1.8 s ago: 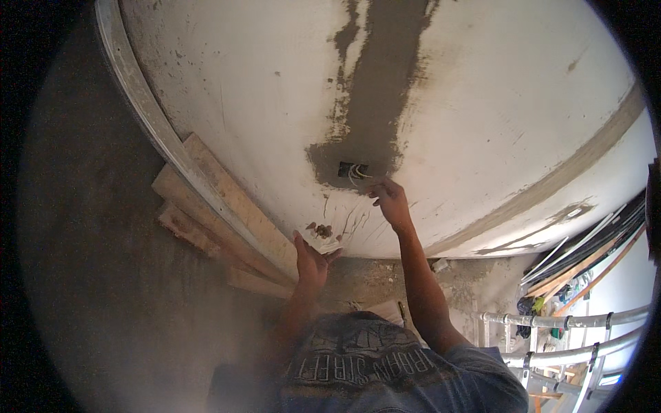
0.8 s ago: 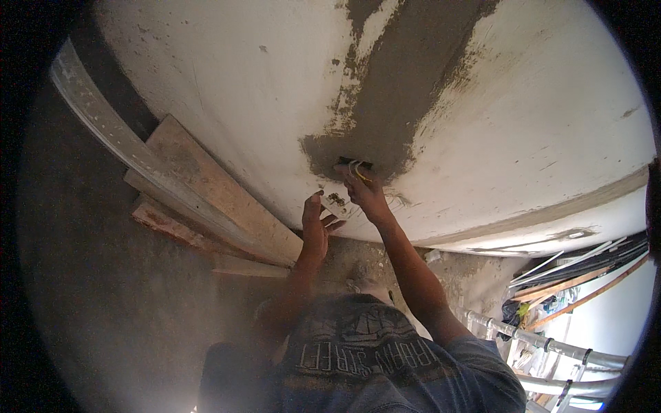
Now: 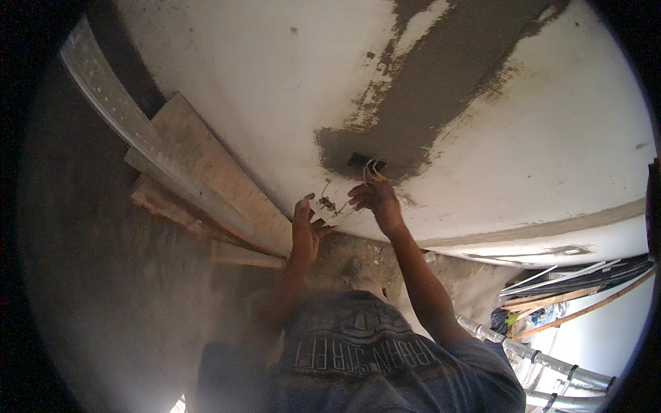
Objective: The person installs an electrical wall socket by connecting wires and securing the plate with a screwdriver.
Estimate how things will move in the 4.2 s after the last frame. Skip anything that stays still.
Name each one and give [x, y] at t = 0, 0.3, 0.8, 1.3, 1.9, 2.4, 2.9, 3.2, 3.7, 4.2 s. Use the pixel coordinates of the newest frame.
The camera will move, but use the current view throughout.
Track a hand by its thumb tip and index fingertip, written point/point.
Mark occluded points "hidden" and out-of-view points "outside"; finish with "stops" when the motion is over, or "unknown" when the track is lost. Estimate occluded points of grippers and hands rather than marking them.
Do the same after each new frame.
white electrical socket: [327, 209] [328, 212] [315, 226] [328, 205] [319, 212] [332, 202] [325, 207] [312, 209] [305, 213] [332, 202]
left hand: [303, 202]/[315, 195] [301, 202]/[320, 193] [292, 206]/[330, 204] [313, 202]/[317, 195] [297, 203]/[324, 202] [323, 192]/[323, 198] [307, 205]/[308, 203] [292, 211]/[293, 207] [285, 217]/[285, 212] [308, 203]/[311, 197]
right hand: [372, 179]/[359, 181] [372, 177]/[354, 172] [357, 183]/[351, 180] [358, 181]/[353, 179] [349, 181]/[343, 176] [356, 183]/[350, 176] [358, 181]/[354, 182] [352, 177]/[353, 184] [353, 189]/[350, 203] [352, 204]/[351, 196]

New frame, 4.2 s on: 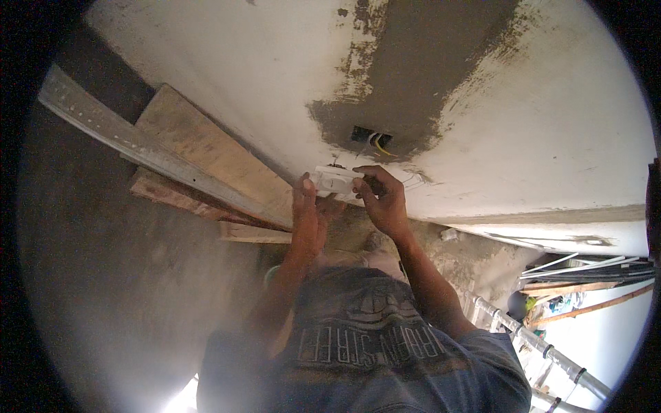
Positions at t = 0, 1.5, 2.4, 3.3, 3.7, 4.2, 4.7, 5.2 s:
white electrical socket: [337, 181] [343, 171] [341, 167] [343, 166] [342, 165] [346, 170] [341, 175] [333, 175]
left hand: [310, 182]/[315, 175] [338, 161]/[324, 168] [334, 163]/[328, 159] [340, 163]/[331, 159] [340, 161]/[330, 159] [333, 158]/[337, 165] [332, 161]/[334, 161] [319, 161]/[336, 166]
right hand: [358, 182]/[357, 174] [366, 157]/[365, 152] [366, 159]/[364, 152] [362, 162]/[363, 153] stops

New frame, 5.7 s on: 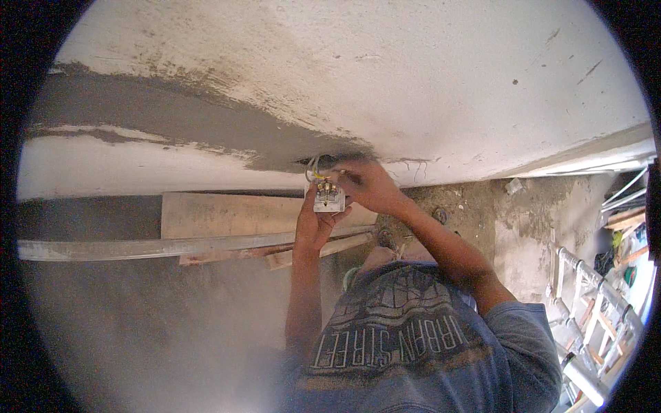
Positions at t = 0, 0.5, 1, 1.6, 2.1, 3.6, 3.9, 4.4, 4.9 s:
white electrical socket: [328, 195] [320, 191] [313, 188] [329, 189] [333, 190] [338, 188] [339, 188] [327, 193] [327, 193]
green and black screwdriver: hidden hidden [444, 265] [460, 261] [466, 271] [426, 247] [374, 215] [378, 192] [378, 195]
left hand: [309, 185]/[331, 178] [315, 188]/[326, 182] [297, 181]/[313, 175] [309, 182]/[329, 175] [314, 182]/[334, 176] [316, 185]/[337, 173] [327, 189]/[329, 173] [302, 195]/[294, 178] [302, 192]/[301, 179]
right hand: [338, 179]/[336, 174] [481, 254]/[480, 251] [448, 267]/[446, 261] [454, 259]/[452, 255] [482, 277]/[481, 278] [391, 246]/[400, 238] [341, 218]/[353, 193] [349, 198]/[358, 196] [349, 199]/[359, 203]

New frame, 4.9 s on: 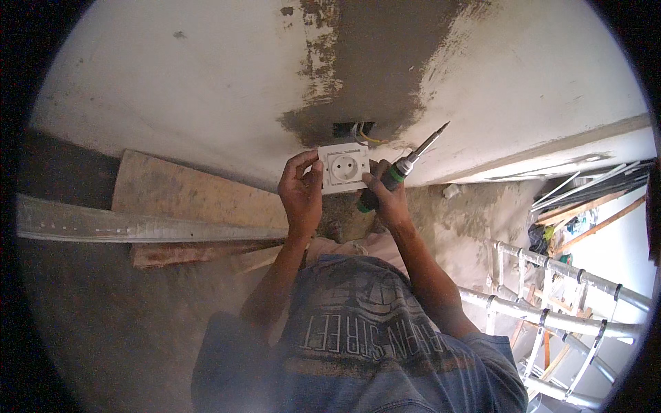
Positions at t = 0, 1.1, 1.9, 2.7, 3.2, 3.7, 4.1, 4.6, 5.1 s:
green and black screwdriver: [397, 172] [425, 213] [414, 190] [410, 174] [415, 165] [420, 162] stops
left hand: [319, 164]/[314, 152] [330, 154]/[343, 145] [333, 153]/[345, 143] [332, 156]/[339, 150] stops
right hand: [365, 176]/[373, 182] [442, 245]/[446, 217] [437, 225]/[437, 206] [438, 209]/[436, 182] [439, 189]/[454, 137] [445, 178]/[457, 127] [448, 185]/[455, 135] [449, 179]/[462, 131] [449, 180]/[461, 133]

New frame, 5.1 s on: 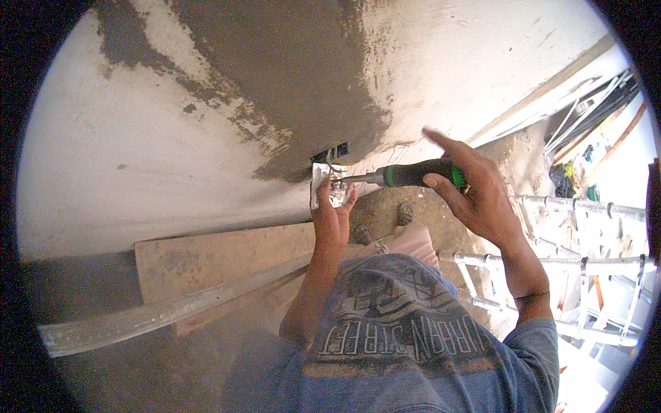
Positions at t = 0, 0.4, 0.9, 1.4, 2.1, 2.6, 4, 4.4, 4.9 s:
green and black screwdriver: [401, 176] [399, 175] [401, 178] [401, 179] [398, 182] [396, 184] [397, 186] [400, 185] [480, 195]
right hand: [434, 182]/[432, 128] [436, 189]/[425, 142] [445, 197]/[425, 171] [442, 198]/[426, 171] [438, 204]/[424, 174] [433, 205]/[420, 177] [439, 206]/[413, 172] [431, 208]/[408, 176] [494, 231]/[491, 197]

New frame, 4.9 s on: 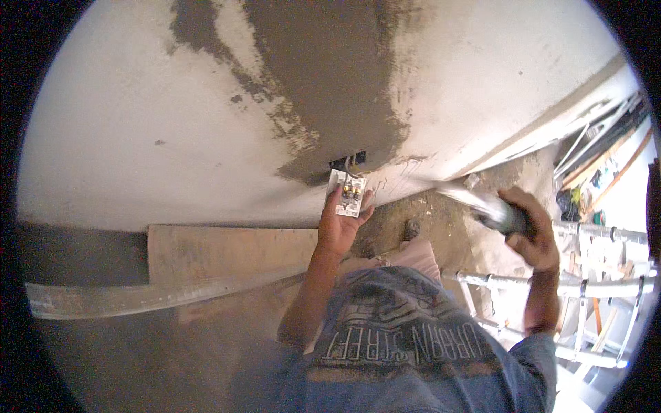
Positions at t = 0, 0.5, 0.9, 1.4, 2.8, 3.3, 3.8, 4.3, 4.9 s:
green and black screwdriver: [483, 206] [374, 170] [363, 181] [360, 173] [356, 232] [353, 233] [366, 229] [347, 229] [368, 228]
bunch of electrical wires: [350, 164] [347, 164] [346, 163] [345, 162] [338, 161] stops
left hand: [334, 189]/[346, 181] [321, 189]/[342, 182] [326, 189]/[342, 182] [330, 191]/[340, 185] [325, 201]/[334, 199] [322, 201]/[331, 206] [326, 204]/[338, 201] [312, 201]/[325, 200] [336, 202]/[336, 201]
right hand: [495, 241]/[493, 209] [369, 182]/[368, 168] [369, 187]/[365, 169] [365, 177]/[368, 162] [368, 170]/[354, 173] [360, 179]/[354, 176] [372, 168]/[353, 172] [368, 172]/[349, 174] [369, 174]/[346, 173]

